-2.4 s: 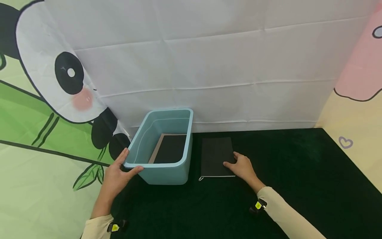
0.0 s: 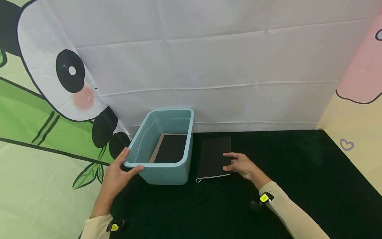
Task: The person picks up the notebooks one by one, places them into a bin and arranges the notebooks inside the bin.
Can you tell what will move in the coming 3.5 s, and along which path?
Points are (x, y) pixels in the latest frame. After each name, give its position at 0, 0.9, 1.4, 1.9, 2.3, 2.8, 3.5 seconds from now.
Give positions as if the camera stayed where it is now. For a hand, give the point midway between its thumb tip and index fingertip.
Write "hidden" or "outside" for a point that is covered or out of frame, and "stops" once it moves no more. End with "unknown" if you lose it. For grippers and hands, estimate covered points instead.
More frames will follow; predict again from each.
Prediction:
black notebook with ribbon bookmark: (214, 157) (220, 152) (224, 139) (215, 123) (200, 117) (183, 122) hidden
right hand: (218, 161) (227, 150) (232, 139) (225, 122) (209, 115) (189, 117) unknown

